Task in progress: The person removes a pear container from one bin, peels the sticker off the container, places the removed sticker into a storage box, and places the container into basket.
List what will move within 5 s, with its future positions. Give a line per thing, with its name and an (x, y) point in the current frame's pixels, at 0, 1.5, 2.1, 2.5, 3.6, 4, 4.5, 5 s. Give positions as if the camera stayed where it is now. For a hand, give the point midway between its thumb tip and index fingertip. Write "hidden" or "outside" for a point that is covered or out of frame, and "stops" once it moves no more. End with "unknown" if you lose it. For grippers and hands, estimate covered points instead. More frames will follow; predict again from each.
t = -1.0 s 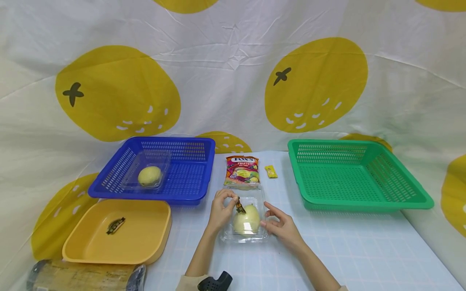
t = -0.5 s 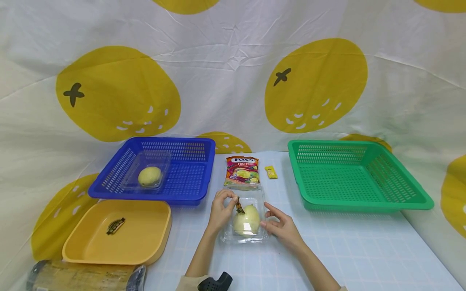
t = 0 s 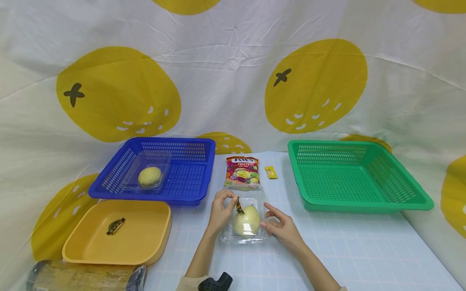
black and gold sticker: (240, 208) (238, 207) (238, 208) (237, 208) (238, 201) (237, 201) (214, 205) (166, 221)
left hand: (236, 202) (234, 201) (234, 201) (234, 201) (231, 198) (230, 199) (206, 202) (153, 218)

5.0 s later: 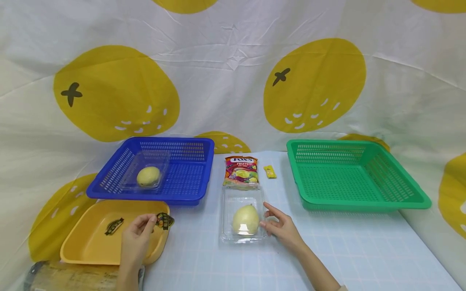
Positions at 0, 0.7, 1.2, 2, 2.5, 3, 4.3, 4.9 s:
clear plastic container with pear: (243, 217) (243, 217) (243, 217) (243, 217) (243, 217) (243, 217) (244, 215) (241, 198)
black and gold sticker: (165, 221) (140, 229) stops
left hand: (152, 218) (129, 227) unknown
right hand: (262, 215) (262, 215) (262, 215) (262, 215) (262, 215) (262, 215) (262, 217) (261, 202)

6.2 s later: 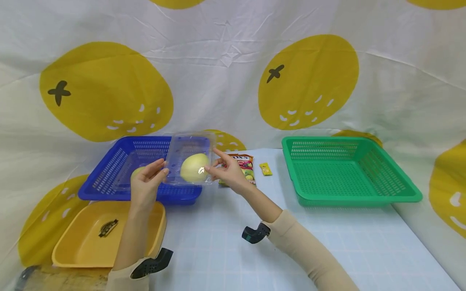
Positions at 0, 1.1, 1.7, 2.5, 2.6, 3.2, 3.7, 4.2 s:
clear plastic container with pear: (190, 160) (177, 158) (179, 166) (175, 170) stops
left hand: (164, 165) (151, 167) (154, 172) (151, 172) (151, 172) (149, 172) (151, 169) (150, 168)
right hand: (208, 158) (192, 156) (189, 166) (186, 168) (185, 169) (179, 173) stops

